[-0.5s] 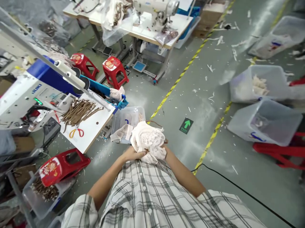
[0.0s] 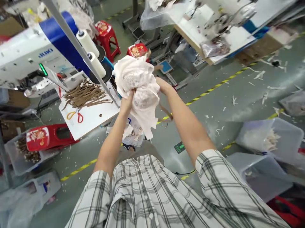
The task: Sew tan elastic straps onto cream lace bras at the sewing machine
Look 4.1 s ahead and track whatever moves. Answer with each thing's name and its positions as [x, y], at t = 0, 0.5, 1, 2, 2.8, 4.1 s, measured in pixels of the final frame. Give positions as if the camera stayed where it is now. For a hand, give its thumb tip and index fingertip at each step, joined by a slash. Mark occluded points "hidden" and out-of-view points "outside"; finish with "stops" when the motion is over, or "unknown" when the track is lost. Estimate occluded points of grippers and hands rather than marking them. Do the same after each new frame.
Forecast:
crumpled bundle of cream lace bras: [138, 89] [129, 91] [134, 98] [134, 98] [134, 98] hidden
single cream bra with tan strap: [128, 132] [128, 132] [123, 130] [142, 176] [258, 227] outside
left hand: [132, 92]/[131, 91] [125, 109]/[125, 108] [131, 132]/[129, 131] [169, 212]/[170, 206] outside outside

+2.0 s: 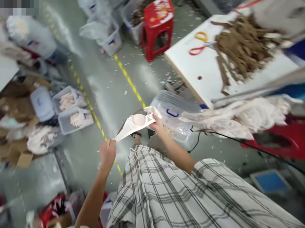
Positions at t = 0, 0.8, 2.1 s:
single cream bra with tan strap: [137, 122] [113, 212] outside
left hand: [115, 144]/[118, 145] outside outside

